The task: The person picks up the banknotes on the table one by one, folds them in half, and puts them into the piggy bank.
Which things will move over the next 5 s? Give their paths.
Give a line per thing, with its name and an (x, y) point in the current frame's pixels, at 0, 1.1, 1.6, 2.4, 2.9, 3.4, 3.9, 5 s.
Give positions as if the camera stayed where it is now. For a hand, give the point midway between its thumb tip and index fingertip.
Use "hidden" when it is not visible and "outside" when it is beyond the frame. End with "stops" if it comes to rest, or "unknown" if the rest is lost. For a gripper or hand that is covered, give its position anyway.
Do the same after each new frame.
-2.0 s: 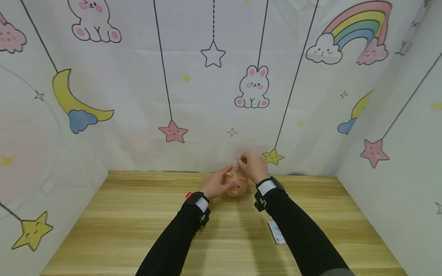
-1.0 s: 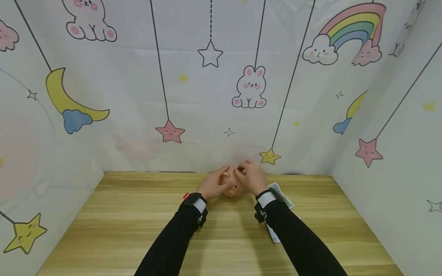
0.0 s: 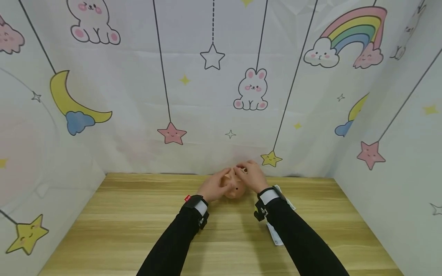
green banknote: (284, 197) (284, 197) (284, 197) (289, 203) (289, 204) (291, 205) (287, 203) (264, 186)
left hand: (228, 176) (229, 175) (229, 174) (225, 201) (225, 205) (226, 206) (227, 206) (233, 191)
right hand: (231, 167) (243, 166) (261, 173) (267, 188) (266, 190) (269, 191) (270, 188) (258, 170)

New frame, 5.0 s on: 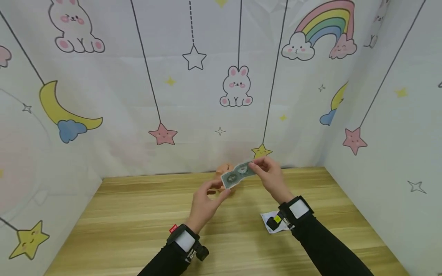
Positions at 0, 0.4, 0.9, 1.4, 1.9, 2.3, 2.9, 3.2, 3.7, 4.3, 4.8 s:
green banknote: (238, 174) (232, 175) (229, 177) (227, 179) (228, 180) (226, 178) (223, 175) (224, 174) (223, 175) (225, 176) (228, 181)
left hand: (224, 185) (220, 185) (214, 185) (213, 186) (221, 186) (222, 186) (221, 183) (222, 183) (221, 182) (223, 184) (219, 175)
right hand: (246, 164) (241, 167) (239, 171) (236, 174) (230, 175) (226, 177) (224, 180) (224, 180) (226, 178) (230, 174) (230, 176)

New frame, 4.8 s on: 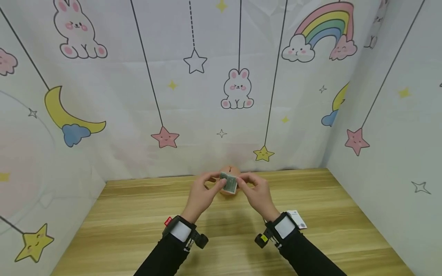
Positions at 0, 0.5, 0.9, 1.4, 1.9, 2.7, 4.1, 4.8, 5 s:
left hand: (221, 176) (221, 178) (220, 180) (219, 181) (220, 181) (221, 187) (220, 190) stops

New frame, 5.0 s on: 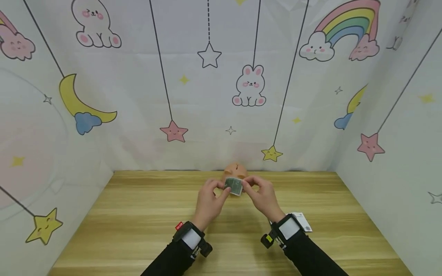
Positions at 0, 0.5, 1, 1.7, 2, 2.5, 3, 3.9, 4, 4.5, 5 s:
green banknote: (234, 186) (234, 185) (234, 184) (233, 184) (231, 184) (230, 183) (227, 185) (227, 189) (225, 190) stops
left hand: (225, 189) (225, 189) (226, 188) (226, 187) (224, 187) (223, 187) (221, 187) (220, 181) (220, 180) (220, 185) (222, 186)
right hand: (237, 182) (235, 180) (233, 180) (231, 180) (229, 181) (226, 184) (226, 184) (229, 184) (227, 185) stops

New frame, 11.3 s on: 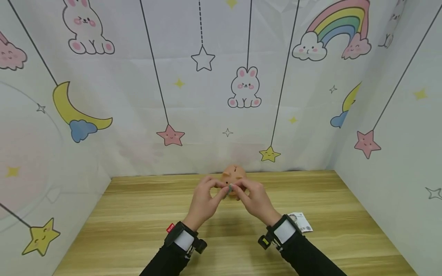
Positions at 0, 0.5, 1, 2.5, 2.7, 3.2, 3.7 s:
green banknote: (230, 189) (230, 187) (231, 186) (239, 173) (239, 166) stops
left hand: (224, 187) (223, 189) (223, 190) (227, 180) (225, 174) (226, 171) (228, 171)
right hand: (228, 187) (228, 186) (230, 184) (239, 168) (241, 161) (239, 160) (236, 161)

